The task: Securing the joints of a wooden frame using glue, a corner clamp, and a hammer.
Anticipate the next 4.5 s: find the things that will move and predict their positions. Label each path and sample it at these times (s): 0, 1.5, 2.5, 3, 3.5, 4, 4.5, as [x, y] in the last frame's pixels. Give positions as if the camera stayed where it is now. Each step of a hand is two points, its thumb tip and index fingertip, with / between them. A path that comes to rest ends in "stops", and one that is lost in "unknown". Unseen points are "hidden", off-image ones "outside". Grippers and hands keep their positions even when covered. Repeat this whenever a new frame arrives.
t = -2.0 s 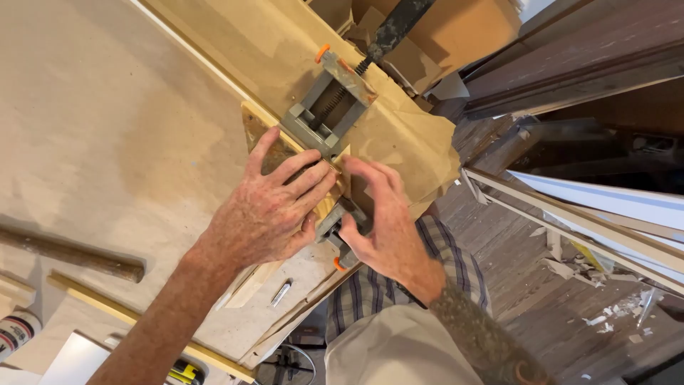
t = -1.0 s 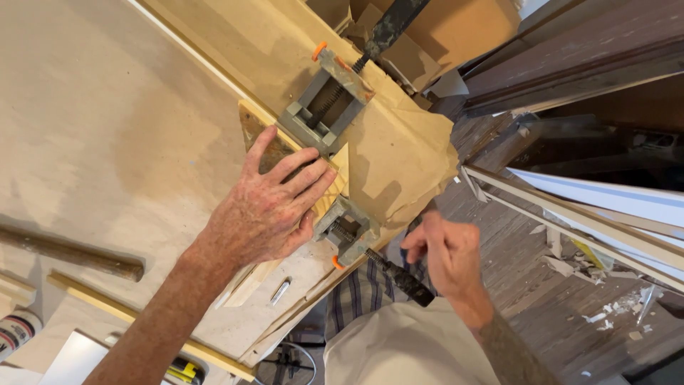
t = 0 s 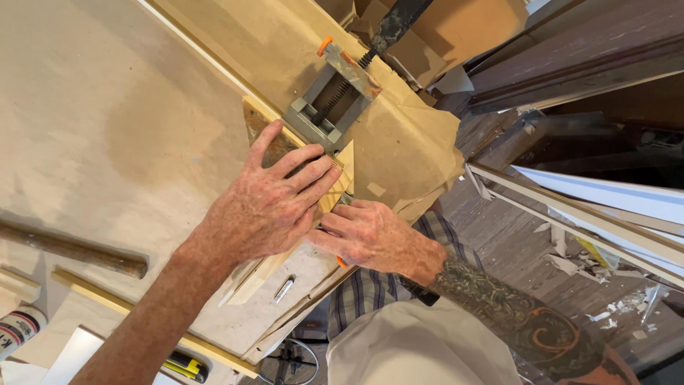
black clamp screw handle: [420, 293] [408, 280] [400, 265] [395, 264] [396, 259] [398, 267] [407, 289]
left hand: [318, 203]/[335, 171] [317, 206]/[337, 170] [317, 197]/[336, 167] [314, 200]/[334, 167] [319, 201]/[340, 164] [379, 237]/[389, 224] [337, 222]/[298, 179]
right hand: [329, 219]/[315, 234] [421, 270]/[402, 290] [380, 280]/[393, 266] [377, 276]/[403, 295] [382, 283]/[413, 289] [376, 278]/[395, 290] [335, 221]/[354, 147]

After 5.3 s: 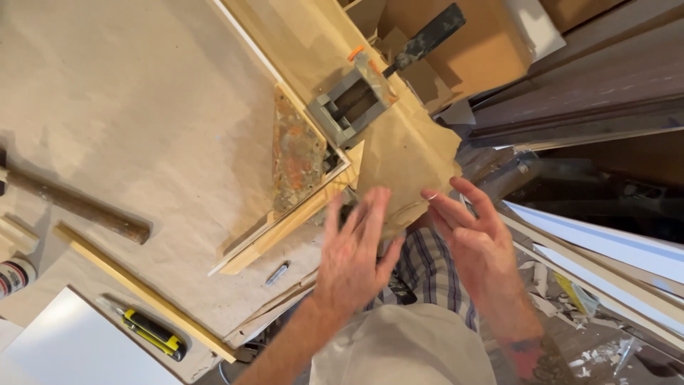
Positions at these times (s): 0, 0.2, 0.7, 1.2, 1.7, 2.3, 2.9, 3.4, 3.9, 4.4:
black clamp screw handle: [400, 289] [400, 289] [400, 289] [391, 274] [383, 260] [388, 270] [402, 290] [402, 290] [402, 290] [411, 273]
left hand: [404, 235]/[385, 189] [297, 266]/[333, 177] outside/[485, 228] [436, 232]/[430, 234] [381, 237]/[370, 238] [390, 256]/[362, 256] [377, 191]/[351, 177] [364, 192]/[356, 183] [404, 180]/[355, 154] [420, 263]/[397, 262]
right hand: [453, 232]/[451, 184] [418, 333]/[383, 265] [448, 314]/[443, 265] [385, 145]/[418, 148] [369, 150]/[389, 143] [364, 149]/[392, 144] [365, 153]/[387, 151] [378, 149]/[395, 153] [494, 182]/[507, 183] [447, 60]/[425, 25]

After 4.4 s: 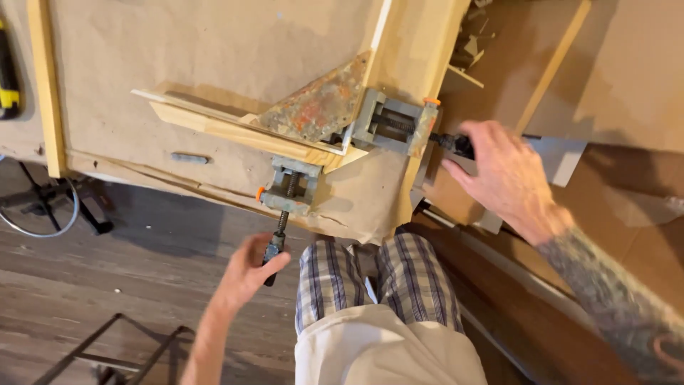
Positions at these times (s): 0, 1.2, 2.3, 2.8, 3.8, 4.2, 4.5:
black clamp screw handle: [273, 258] [254, 265] stops
small gray strip of nails: [189, 158] [189, 158] [168, 221] [169, 234] [149, 147] stops
tiny brad nail: hidden hidden hidden hidden [139, 199] [113, 203] [90, 210]
left hand: [287, 258]/[270, 241] [235, 212]/[230, 206] [146, 238]/[164, 219] [170, 239]/[180, 229] [87, 209]/[80, 198] [57, 206]/[42, 208] [48, 209]/[39, 228]
right hand: [448, 163]/[463, 130] [445, 164]/[461, 112] [128, 233]/[108, 227] [117, 246]/[103, 239] [184, 192]/[191, 210] [163, 200]/[165, 211] [128, 209]/[138, 221]

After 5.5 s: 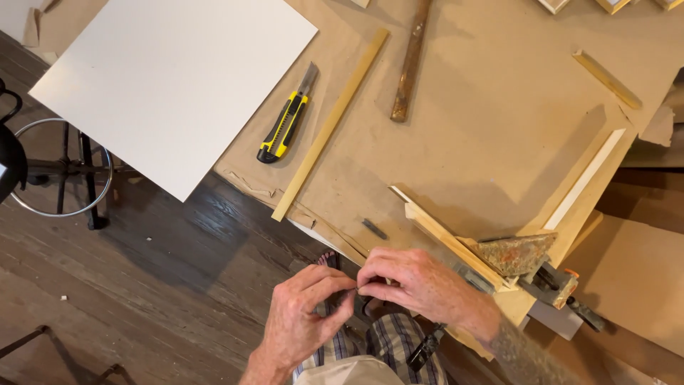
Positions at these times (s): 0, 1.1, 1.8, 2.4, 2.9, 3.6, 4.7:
hammer with wooden handle: [413, 53] [596, 260] [565, 253] [565, 251] [562, 249] [557, 248] [553, 246]
tiny brad nail: [357, 288] hidden [510, 284] stops
left hand: [357, 292]/[357, 287] [500, 288]/[498, 287] [504, 285]/[500, 291] stops
right hand: [361, 294]/[361, 288] [524, 295]/[539, 304] [513, 282]/[528, 293] [513, 282]/[530, 293] [512, 283]/[529, 293] [513, 280]/[529, 290] [512, 281]/[525, 286]

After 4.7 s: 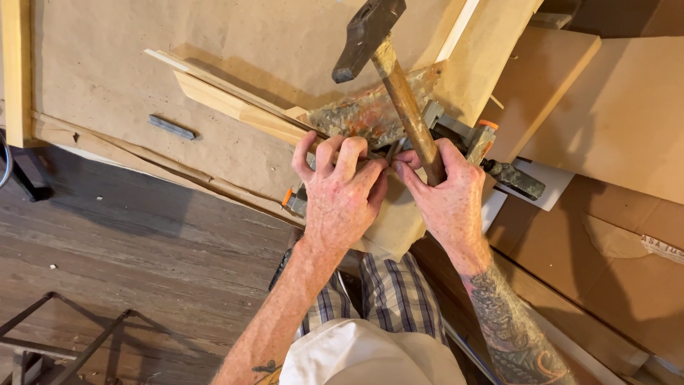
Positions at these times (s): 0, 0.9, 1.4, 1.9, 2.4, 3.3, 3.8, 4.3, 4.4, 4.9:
hammer with wooden handle: [395, 83] [479, 221] [443, 224] [424, 217] [432, 219] [444, 220] [585, 262] [536, 252] [488, 226] [429, 208]
left hand: [381, 164]/[375, 173] [376, 168]/[377, 172] [377, 166]/[376, 169] [374, 173]/[376, 167] [377, 166]/[375, 168] [374, 165]/[376, 168] [388, 176]/[401, 99] [381, 167]/[393, 90] stops
right hand: [398, 160]/[412, 163] [474, 284]/[468, 271] [455, 290]/[457, 251] [439, 284]/[445, 246] [443, 284]/[450, 246] [456, 288]/[449, 251] [545, 363]/[538, 334] [513, 337]/[501, 305] [483, 314]/[471, 301] [446, 279]/[446, 288]

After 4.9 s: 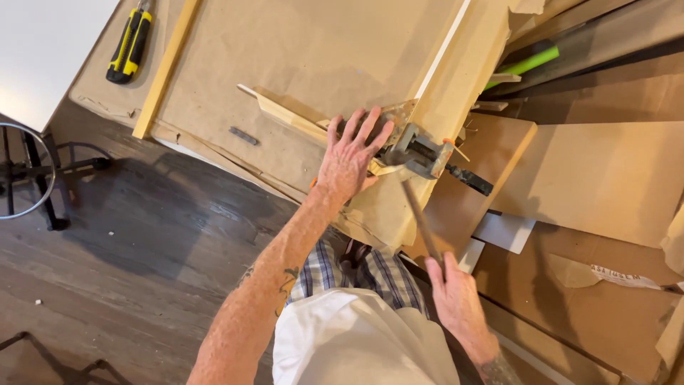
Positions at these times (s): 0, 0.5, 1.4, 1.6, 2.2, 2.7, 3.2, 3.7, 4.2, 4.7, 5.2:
hammer with wooden handle: [416, 209] [453, 204] [436, 211] [425, 213] [473, 204] [406, 201] [440, 203] [473, 163] outside outside outside
black clamp screw handle: [306, 238] [306, 238] [306, 238] [306, 238] [306, 238] [306, 238] [306, 238] [306, 238] [313, 241] [319, 243] [310, 234]
black clamp screw handle: [471, 180] [471, 180] [471, 180] [471, 180] [471, 180] [471, 180] [471, 180] [471, 180] [471, 180] [471, 180] [455, 172]
left hand: [377, 181]/[392, 122] [377, 182]/[390, 123] [378, 181]/[391, 124] [378, 182]/[391, 124] [380, 183]/[391, 124] [374, 181]/[381, 127] [374, 180]/[386, 151] [378, 188]/[385, 159] [380, 192]/[386, 184] [336, 238]/[321, 227] [326, 232]/[308, 247]
right hand: [431, 263]/[431, 275] [450, 261]/[436, 263] [441, 265]/[436, 265] [428, 260]/[438, 279] [476, 263]/[471, 280] [436, 255]/[444, 270] [470, 261]/[466, 274] [516, 208]/[504, 212] [370, 4]/outside [455, 13]/[449, 15] [438, 191]/[453, 197]

